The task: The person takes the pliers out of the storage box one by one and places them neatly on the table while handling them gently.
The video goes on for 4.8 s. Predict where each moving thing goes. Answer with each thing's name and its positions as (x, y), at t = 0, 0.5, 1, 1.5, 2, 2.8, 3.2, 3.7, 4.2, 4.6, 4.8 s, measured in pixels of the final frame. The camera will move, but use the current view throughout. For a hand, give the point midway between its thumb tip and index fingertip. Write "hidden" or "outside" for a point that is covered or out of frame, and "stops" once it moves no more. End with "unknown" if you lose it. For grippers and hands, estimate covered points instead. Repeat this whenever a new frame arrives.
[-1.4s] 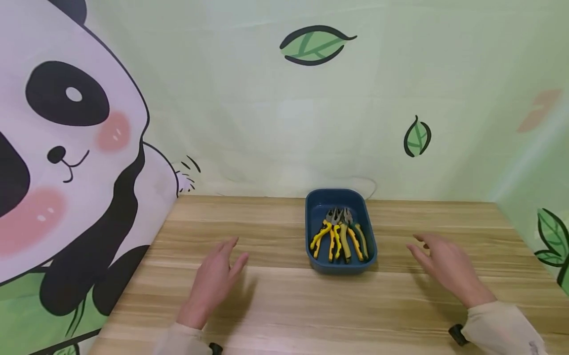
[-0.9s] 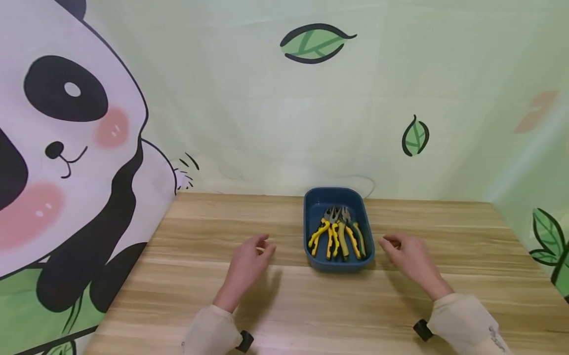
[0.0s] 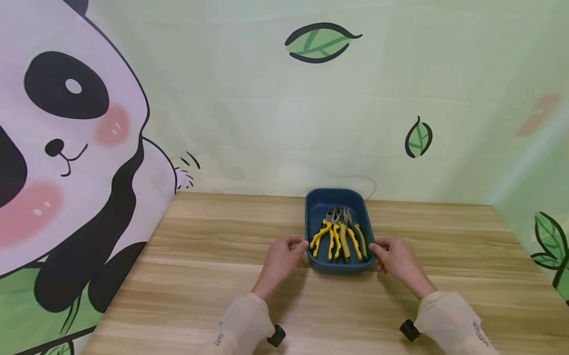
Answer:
blue plastic storage box: (340, 231) (340, 231) (339, 230) (339, 231) (339, 231) (338, 240) (338, 248) (338, 260) (339, 274) (339, 280) (339, 285)
green and yellow handled pliers: (349, 226) (349, 226) (349, 226) (349, 227) (348, 227) (348, 235) (349, 243) (350, 254) (350, 266) (351, 272) (351, 275)
left hand: (299, 236) (304, 238) (305, 238) (305, 238) (305, 238) (304, 249) (303, 258) (301, 270) (299, 284) (299, 290) (298, 295)
right hand: (360, 240) (359, 244) (360, 245) (362, 246) (361, 247) (363, 257) (362, 265) (363, 278) (364, 295) (366, 303) (366, 306)

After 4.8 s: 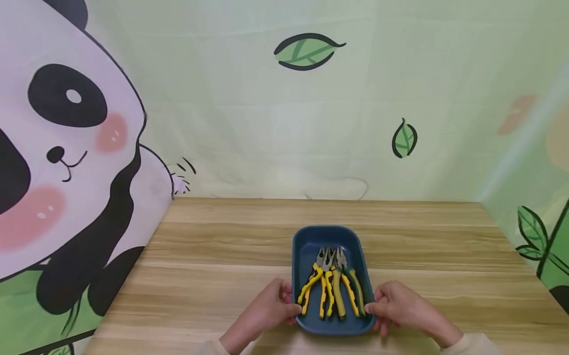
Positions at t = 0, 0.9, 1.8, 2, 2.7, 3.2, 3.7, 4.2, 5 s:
blue plastic storage box: (332, 281) (334, 290) stops
left hand: (293, 292) (295, 301) (294, 305) (294, 306) (295, 298) (294, 291) stops
right hand: (358, 300) (362, 310) (361, 313) (359, 309) (355, 292) (353, 277) (341, 273) (334, 279) (332, 294)

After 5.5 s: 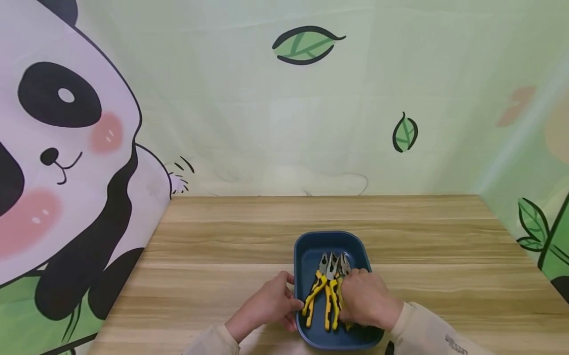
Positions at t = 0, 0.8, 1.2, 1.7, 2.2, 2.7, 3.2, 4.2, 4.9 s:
green and yellow handled pliers: (348, 276) (345, 275) (343, 273) (342, 273) (338, 272) (339, 272) (341, 269) (344, 261) (344, 253)
right hand: (337, 296) (335, 287) (333, 282) (333, 281) (329, 277) (331, 277) (332, 273) (335, 255) (334, 249)

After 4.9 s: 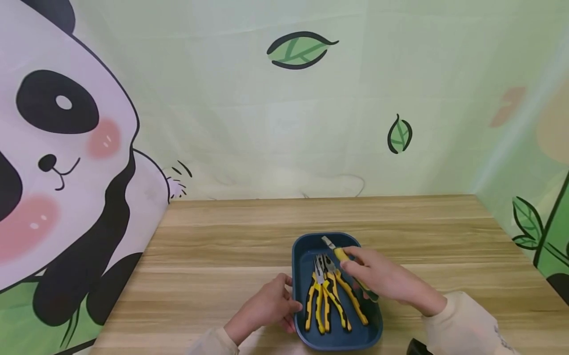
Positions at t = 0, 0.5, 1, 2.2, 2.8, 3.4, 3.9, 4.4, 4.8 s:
green and yellow handled pliers: (340, 254) (342, 248) (343, 244) (351, 231) (353, 228) (351, 231) (352, 233) stops
right hand: (331, 250) (333, 245) (334, 241) (341, 235) (343, 232) (342, 234) (342, 236) (344, 239) (349, 235)

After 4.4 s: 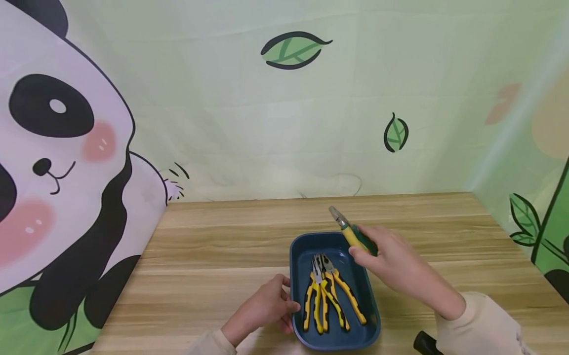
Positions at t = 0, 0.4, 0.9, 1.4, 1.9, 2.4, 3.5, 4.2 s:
green and yellow handled pliers: (350, 232) (352, 233) (350, 235) (350, 235) (351, 234) (356, 231) (372, 226) (384, 221)
right hand: (341, 239) (345, 235) (344, 237) (343, 238) (345, 236) (349, 234) (363, 231) (376, 223)

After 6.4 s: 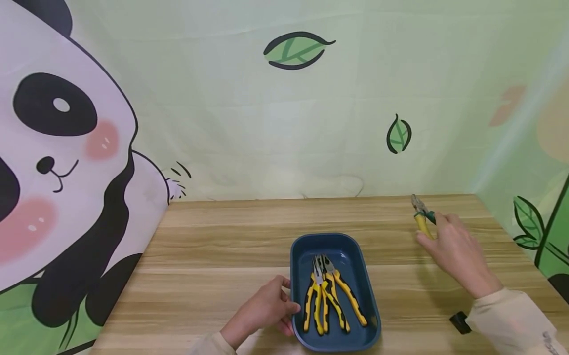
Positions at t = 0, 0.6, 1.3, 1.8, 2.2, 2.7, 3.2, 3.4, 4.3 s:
green and yellow handled pliers: (425, 217) (434, 216) (448, 216) (460, 217) (465, 214) (467, 213) (467, 211) (467, 212) (466, 223)
right hand: (412, 219) (420, 217) (433, 216) (444, 217) (451, 214) (454, 215) (453, 212) (453, 212) (452, 222)

